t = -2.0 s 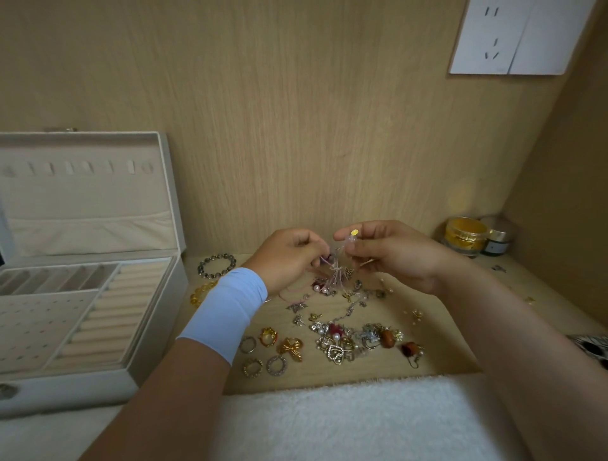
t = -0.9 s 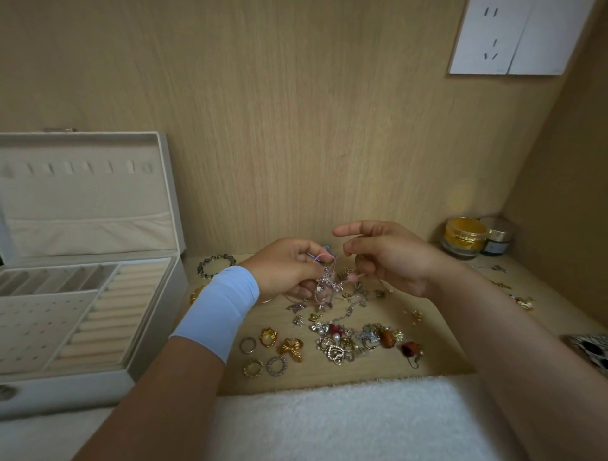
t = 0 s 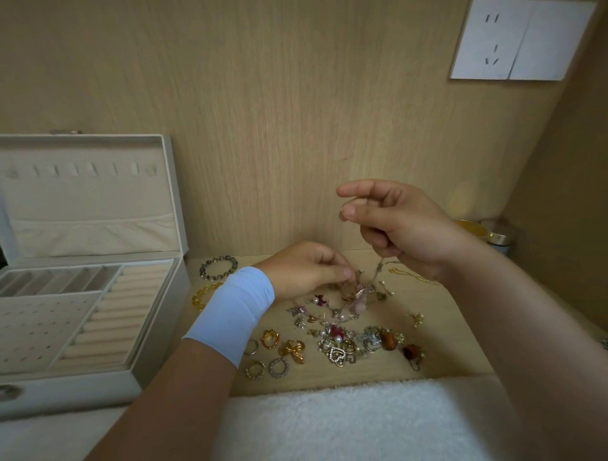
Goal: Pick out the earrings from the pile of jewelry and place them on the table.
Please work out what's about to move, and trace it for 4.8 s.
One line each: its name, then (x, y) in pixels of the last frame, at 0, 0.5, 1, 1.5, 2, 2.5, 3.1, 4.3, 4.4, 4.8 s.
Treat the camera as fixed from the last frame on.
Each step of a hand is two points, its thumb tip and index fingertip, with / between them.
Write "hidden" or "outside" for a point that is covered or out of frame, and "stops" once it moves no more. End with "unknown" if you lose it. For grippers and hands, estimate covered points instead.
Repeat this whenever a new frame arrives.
thin silver chain necklace: (346, 242) (340, 218) (329, 254) (347, 269) (340, 271) (335, 267) (330, 262) (324, 250) (324, 251) (320, 255)
pink cord necklace: (353, 299) (338, 299) (338, 299) (346, 304) (345, 303) (346, 300) (335, 297) (320, 291) (320, 292) (322, 298)
left hand: (353, 272)/(355, 280) (314, 216)/(318, 234) (301, 199)/(296, 212) (343, 265)/(341, 242) (333, 268)/(335, 272) (330, 268)/(335, 269) (322, 266)/(328, 259) (322, 243)/(322, 250) (318, 243)/(318, 254) (317, 246)/(317, 261)
right hand: (346, 214)/(337, 196) (359, 219)/(354, 207) (356, 280)/(352, 284) (346, 277)/(344, 282) (346, 272)/(341, 277) (337, 258)/(336, 270) (343, 239)/(344, 252) (324, 262)/(327, 261) (326, 257)/(326, 260) (322, 259)/(320, 266)

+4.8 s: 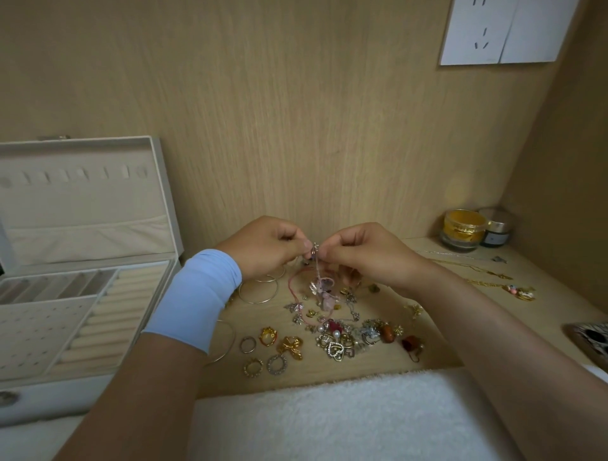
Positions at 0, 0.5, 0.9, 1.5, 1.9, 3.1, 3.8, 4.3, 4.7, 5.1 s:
thin silver chain necklace: (314, 250) (314, 252) (311, 255) (317, 246) (316, 237) (318, 240) (317, 246) (317, 237) (319, 233) (330, 223)
left hand: (311, 242)/(312, 257) (305, 244)/(307, 261) (304, 254)/(302, 272) (310, 237)/(314, 251) (310, 221)/(311, 237) (313, 233)/(316, 242) (310, 240)/(318, 250) (318, 239)/(322, 236) (303, 209)/(312, 223) (324, 203)/(318, 227)
right hand: (317, 254)/(316, 262) (318, 258)/(317, 271) (322, 249)/(319, 262) (321, 238)/(319, 242) (326, 255)/(321, 251) (325, 239)/(319, 244) (325, 243)/(319, 249) (322, 232)/(321, 241) (327, 235)/(325, 247) (318, 223)/(311, 202)

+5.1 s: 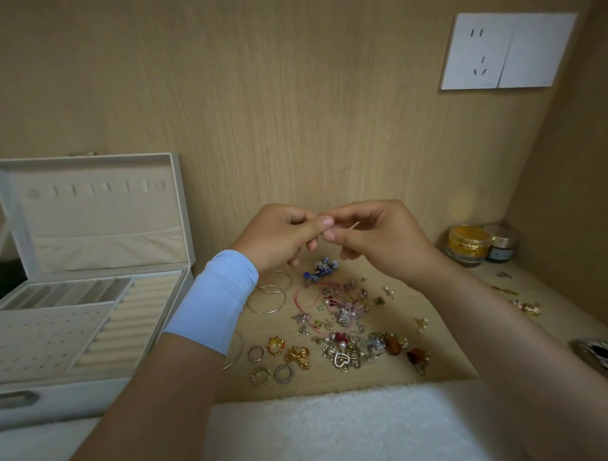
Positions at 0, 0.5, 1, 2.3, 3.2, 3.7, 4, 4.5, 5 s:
thin silver chain necklace: (337, 236) (300, 245) (312, 257) (306, 263) (311, 242) (298, 206) (306, 212) (407, 207) (540, 193)
blue flower earring: (314, 275) (315, 285) (333, 278) (326, 269) (332, 275) (328, 282) stops
left hand: (331, 216)/(326, 239) (302, 181)/(313, 194) (318, 255)/(313, 257) (310, 265)/(308, 269) (304, 222)/(309, 231) (291, 174)/(301, 179) (261, 181)/(270, 170) (348, 237)/(354, 219) (451, 215)/(459, 234)
right hand: (325, 235)/(319, 216) (310, 277)/(306, 282) (323, 261)/(316, 264) (324, 269)/(324, 271) (324, 259)/(324, 263) (306, 243)/(294, 242) (339, 244)/(333, 258) (392, 193)/(386, 209) (523, 176)/(515, 192)

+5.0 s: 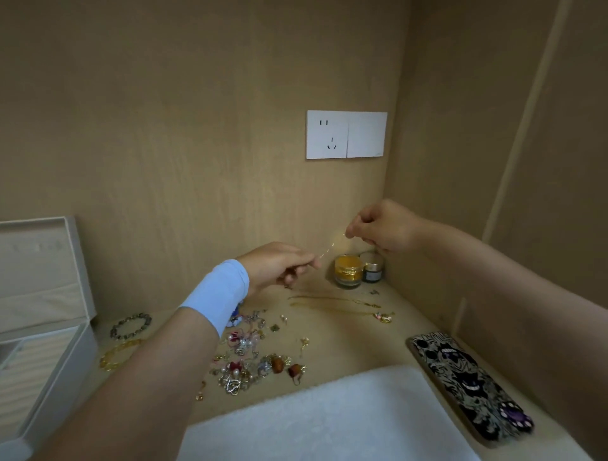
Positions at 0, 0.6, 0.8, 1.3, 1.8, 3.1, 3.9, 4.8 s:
thin silver chain necklace: (329, 249) (363, 316) (361, 324) (356, 326) stops
pink cord necklace: (239, 341) (239, 341) (239, 341) (239, 341) (246, 340) (251, 333) (256, 323) (240, 335)
left hand: (312, 256)/(318, 269) (322, 302)/(320, 311) (318, 314)/(321, 316) (284, 292)/(288, 295) (226, 339)/(235, 332) (235, 317)/(239, 315) (241, 322)/(240, 320) (227, 322)/(230, 318)
right hand: (353, 226)/(348, 237) (398, 324)/(400, 327) (400, 328)/(395, 328) (340, 299)/(338, 301) (246, 338)/(240, 333) (252, 328)/(247, 328) (248, 312)/(247, 314) (233, 329)/(234, 320)

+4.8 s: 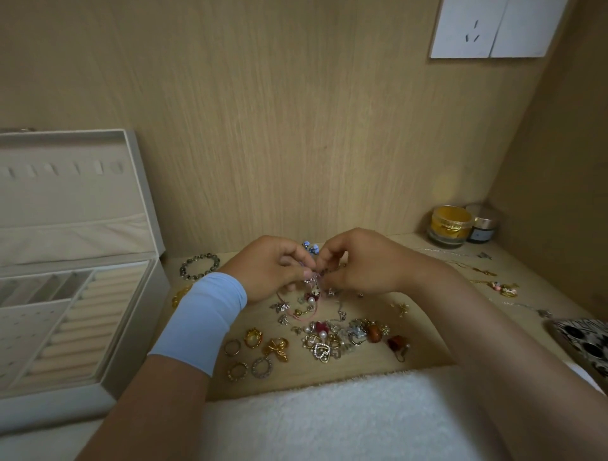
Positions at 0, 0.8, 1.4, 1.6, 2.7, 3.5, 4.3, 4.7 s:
pink cord necklace: (311, 287) (316, 285) (317, 289) (317, 289) (321, 264) (323, 252) (327, 258) (337, 258)
blue flower earring: (307, 266) (307, 266) hidden hidden (310, 266) (309, 273) (298, 283) (290, 296)
left hand: (309, 275)/(314, 271) (304, 274)/(310, 264) (318, 284)/(316, 278) (320, 276)/(315, 274) (300, 259)/(321, 260) (322, 253)/(328, 253) (302, 256)/(298, 270) (331, 240)/(338, 251)
right hand: (317, 284)/(317, 273) (319, 260)/(315, 263) (317, 263)/(315, 268) (319, 268)/(315, 267) (351, 241)/(336, 248) (336, 221)/(340, 235) (335, 248)/(346, 257) (350, 267)/(335, 273)

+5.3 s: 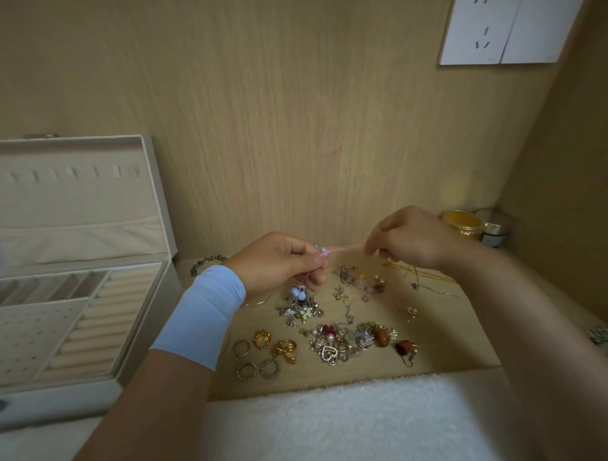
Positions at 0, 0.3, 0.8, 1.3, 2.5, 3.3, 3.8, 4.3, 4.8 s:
pink cord necklace: (349, 252) (358, 283) (361, 269) (382, 297) (381, 304) (384, 302) (383, 295) stops
blue flower earring: (300, 295) (312, 298) (311, 298) (326, 303) (328, 297) (330, 277) (326, 268) (324, 271) (319, 272)
left hand: (321, 261)/(327, 270) (330, 254)/(338, 265) (325, 269)/(331, 275) (327, 283)/(331, 278) (328, 275)/(328, 284) (333, 250)/(326, 269) (315, 247)/(320, 263) (323, 266)/(327, 263) (325, 260)/(327, 259)
right hand: (371, 240)/(363, 250) (321, 255)/(306, 248) (371, 255)/(361, 231) (330, 274)/(324, 273) (339, 295)/(334, 292) (334, 293)/(333, 286) (338, 271)/(337, 273) (335, 271)/(338, 266) (322, 265)/(330, 268)

